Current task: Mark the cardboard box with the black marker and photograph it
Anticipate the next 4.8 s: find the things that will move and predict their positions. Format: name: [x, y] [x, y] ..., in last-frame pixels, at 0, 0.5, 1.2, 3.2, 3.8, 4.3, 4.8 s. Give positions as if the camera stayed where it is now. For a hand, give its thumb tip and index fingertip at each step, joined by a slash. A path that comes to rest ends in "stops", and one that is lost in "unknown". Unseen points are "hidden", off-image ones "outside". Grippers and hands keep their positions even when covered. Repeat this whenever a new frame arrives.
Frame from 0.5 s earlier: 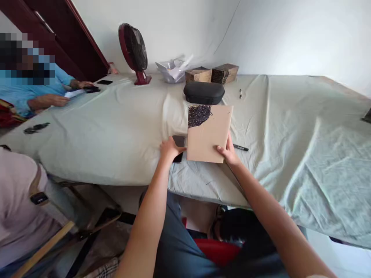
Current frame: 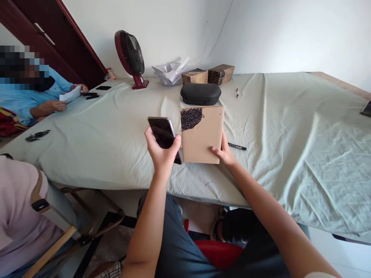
cardboard box with black scribbles: [202, 135] [207, 135] [206, 133] [203, 135] [201, 125] [205, 132] [206, 133]
black smartphone: [166, 139] [171, 126] [161, 132] [163, 147] stops
left hand: [178, 135]/[158, 125] [189, 123]/[162, 112] [171, 131]/[148, 121] [183, 142]/[187, 130] [172, 131]/[175, 125] [172, 145]/[173, 126] [168, 138]/[177, 128]
right hand: [212, 148]/[218, 123] [213, 147]/[218, 125] [215, 145]/[223, 122] [221, 142]/[217, 124] [227, 133]/[227, 127] [233, 135]/[233, 134] [238, 140]/[232, 133]

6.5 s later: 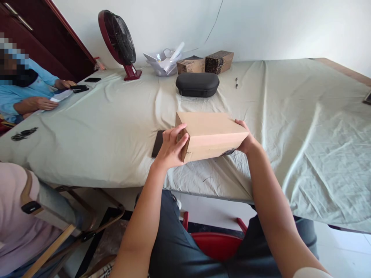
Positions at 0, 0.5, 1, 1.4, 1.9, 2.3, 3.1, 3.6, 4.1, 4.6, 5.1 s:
cardboard box with black scribbles: [210, 135] [219, 114] [208, 125] [197, 137] [192, 136] [192, 137] [193, 139] [189, 136] [191, 133] [182, 132] [179, 132]
black marker: [240, 139] [240, 139] [240, 139] [240, 139] [240, 139] [223, 135] [247, 123] [163, 96] [173, 97] [248, 118] [234, 134]
left hand: [192, 157]/[186, 132] [194, 148]/[180, 124] [191, 161]/[169, 120] [192, 163]/[176, 140] [187, 154]/[170, 131] [187, 157]/[166, 126] [191, 164]/[162, 126] [197, 161]/[170, 128] [199, 161]/[175, 130] [188, 154]/[158, 127] [185, 150]/[154, 126]
right hand: [236, 118]/[226, 129] [228, 135]/[218, 122] [213, 154]/[212, 129] [209, 158]/[203, 135] [220, 132]/[211, 124] [221, 135]/[219, 135] [247, 117]/[242, 112] [184, 119]/[191, 126] [184, 115]/[192, 125] [249, 111]/[247, 109] [233, 138]/[234, 137]

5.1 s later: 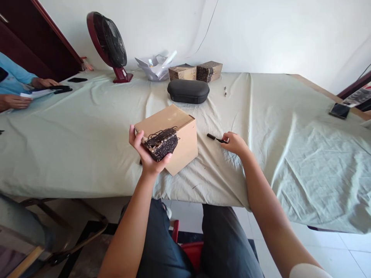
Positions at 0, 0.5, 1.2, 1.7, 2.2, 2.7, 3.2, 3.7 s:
cardboard box with black scribbles: [168, 139] [168, 138] [168, 138] [177, 133] [185, 136] [191, 133] stops
black smartphone: [141, 161] [141, 161] [141, 161] [141, 161] [141, 161] [153, 147] [136, 124] [144, 147]
black marker: [223, 141] [218, 139] [224, 137] [228, 147] stops
left hand: [175, 157]/[142, 132] [172, 156]/[143, 131] [172, 156]/[141, 128] [174, 148]/[149, 123] [155, 136]/[162, 129] [161, 146]/[147, 140] [138, 115]/[129, 110] [176, 146]/[121, 123]
right hand: [223, 144]/[223, 143] [216, 140]/[215, 136] [218, 132]/[225, 141] [207, 140]/[209, 135] [200, 156]/[198, 131] [202, 151]/[199, 134] [201, 154]/[199, 133] [201, 154]/[200, 131]

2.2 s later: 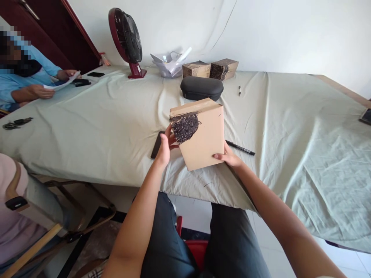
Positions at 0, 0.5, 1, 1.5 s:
black smartphone: [157, 145] [165, 143] [157, 116] hidden
left hand: [170, 132]/[175, 125] [172, 143]/[158, 135] [158, 109]/[148, 104] [195, 143]/[147, 115]

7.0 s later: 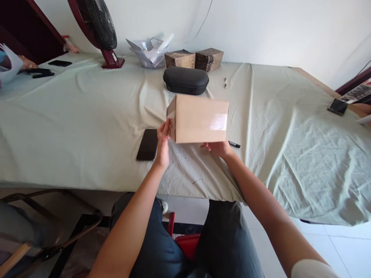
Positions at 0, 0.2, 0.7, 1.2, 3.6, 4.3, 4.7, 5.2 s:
cardboard box with black scribbles: [198, 119] [200, 118] [209, 122] [201, 125] [199, 119] [185, 119] [206, 115] [191, 115]
right hand: [214, 132]/[204, 136] [215, 132]/[208, 135] [226, 124]/[217, 121] [214, 132]/[207, 126] [212, 135]/[208, 130] [204, 144]/[196, 126] [201, 153]/[206, 146] [218, 127]/[205, 125]

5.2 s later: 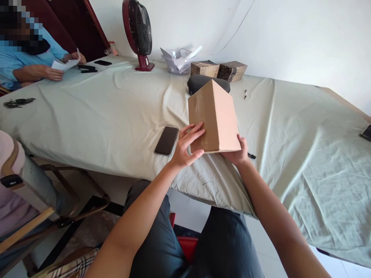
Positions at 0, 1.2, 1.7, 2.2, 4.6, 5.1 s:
cardboard box with black scribbles: [214, 118] [210, 124] [223, 117] [208, 122] [220, 131] [217, 137]
left hand: [203, 152]/[205, 131] [203, 149]/[198, 125] unknown
right hand: [237, 133]/[223, 131] [234, 135]/[220, 135] [241, 140]/[225, 140] [245, 132]/[219, 132] unknown

